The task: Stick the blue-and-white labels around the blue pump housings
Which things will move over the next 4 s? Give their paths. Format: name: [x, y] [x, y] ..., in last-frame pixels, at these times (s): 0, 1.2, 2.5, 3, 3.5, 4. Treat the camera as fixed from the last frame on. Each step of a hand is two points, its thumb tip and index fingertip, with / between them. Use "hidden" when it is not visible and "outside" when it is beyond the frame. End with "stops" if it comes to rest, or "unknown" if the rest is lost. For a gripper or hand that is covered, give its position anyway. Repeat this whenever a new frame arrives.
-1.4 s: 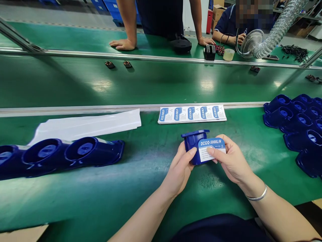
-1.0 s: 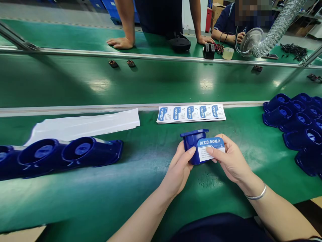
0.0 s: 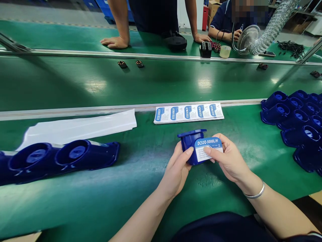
blue pump housing: [192, 146] [189, 149] [189, 148] [185, 158] [189, 154] [205, 162]
blue-and-white label: [208, 149] [203, 153] [200, 154] [193, 165] [190, 158] [203, 166]
left hand: [192, 144]/[196, 137] [192, 143]/[194, 139] [189, 150]/[192, 144] [172, 160]/[182, 151] [178, 147]/[193, 145] [196, 147]/[218, 160]
right hand: [205, 149]/[212, 147] [204, 150]/[207, 152] [214, 147]/[222, 161] [210, 153]/[222, 168] [205, 150]/[208, 143] [219, 139]/[202, 136]

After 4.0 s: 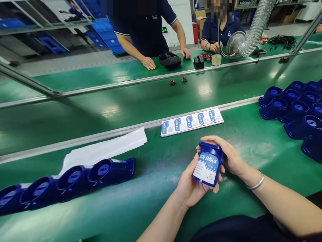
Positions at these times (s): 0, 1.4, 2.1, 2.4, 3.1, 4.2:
blue-and-white label: [207, 168] [210, 163] [207, 161] [207, 159] [203, 166] [203, 166]
left hand: [199, 152]/[220, 161] [216, 172]/[215, 152] [207, 152]/[211, 149] [215, 160]/[210, 151] [200, 150]/[205, 148] [201, 153]/[205, 147]
right hand: [217, 141]/[202, 141] [213, 142]/[216, 129] [213, 142]/[212, 133] [214, 141]/[212, 133] [213, 154]/[204, 141] [214, 153]/[208, 136]

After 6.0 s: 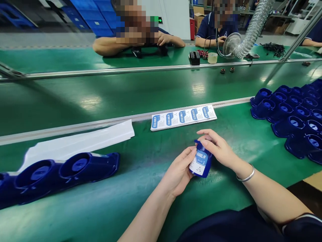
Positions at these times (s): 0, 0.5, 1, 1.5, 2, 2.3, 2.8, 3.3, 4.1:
blue pump housing: [201, 159] [198, 164] [195, 165] [200, 155] [200, 151] [200, 149] [160, 151] [132, 152] [138, 152]
blue-and-white label: [199, 162] [200, 162] [198, 167] [202, 155] [202, 152] [199, 150] hidden hidden hidden
left hand: [199, 147]/[200, 149] [213, 165]/[202, 151] [208, 158]/[203, 147] [213, 177]/[203, 147] [206, 157]/[203, 143] [210, 163]/[199, 143] [161, 153]/[148, 145] [132, 158]/[116, 143] outside
right hand: [200, 141]/[197, 135] [195, 145]/[196, 134] [192, 148]/[193, 137] [204, 133]/[203, 126] [207, 131]/[205, 125] [208, 130]/[205, 128] [201, 138]/[201, 134] [198, 146]/[198, 139] [195, 155]/[195, 149]

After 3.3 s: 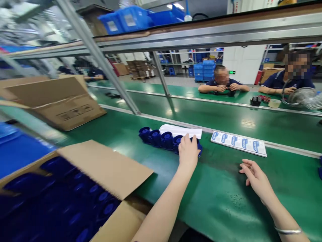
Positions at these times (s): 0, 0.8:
left hand: [198, 149]/[197, 137] [154, 141]/[154, 135]
right hand: [242, 165]/[242, 162] [236, 174]/[235, 171]

